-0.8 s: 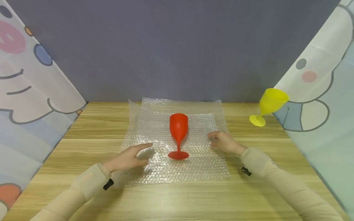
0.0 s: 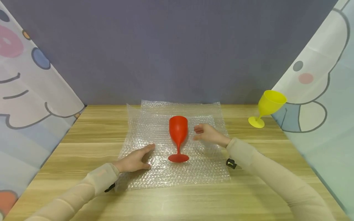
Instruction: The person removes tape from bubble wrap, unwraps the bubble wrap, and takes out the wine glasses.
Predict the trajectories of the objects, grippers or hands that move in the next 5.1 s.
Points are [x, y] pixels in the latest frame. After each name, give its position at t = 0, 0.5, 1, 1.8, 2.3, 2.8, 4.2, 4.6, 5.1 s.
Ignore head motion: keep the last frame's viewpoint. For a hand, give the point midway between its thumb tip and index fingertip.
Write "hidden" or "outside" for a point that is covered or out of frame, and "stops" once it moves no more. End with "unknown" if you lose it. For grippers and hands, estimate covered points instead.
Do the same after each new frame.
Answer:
red plastic wine glass: [179, 135] [178, 135] [177, 135] [176, 135] [178, 131] [183, 126] [220, 112] [229, 111] [240, 108]
right hand: [193, 134] [182, 127] [174, 127] [171, 127] [173, 121] [180, 115] [222, 104] [233, 103] [245, 100]

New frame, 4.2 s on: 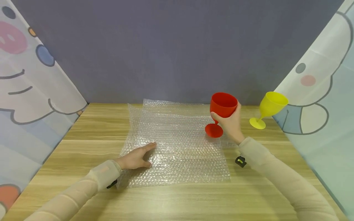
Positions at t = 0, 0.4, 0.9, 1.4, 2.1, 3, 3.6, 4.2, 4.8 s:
red plastic wine glass: [221, 112] [231, 111] [242, 109] [254, 109] [264, 114] [276, 121] stops
right hand: [223, 104] [234, 104] [247, 101] [259, 101] [271, 106] [285, 115] [287, 115] [287, 115] [289, 119]

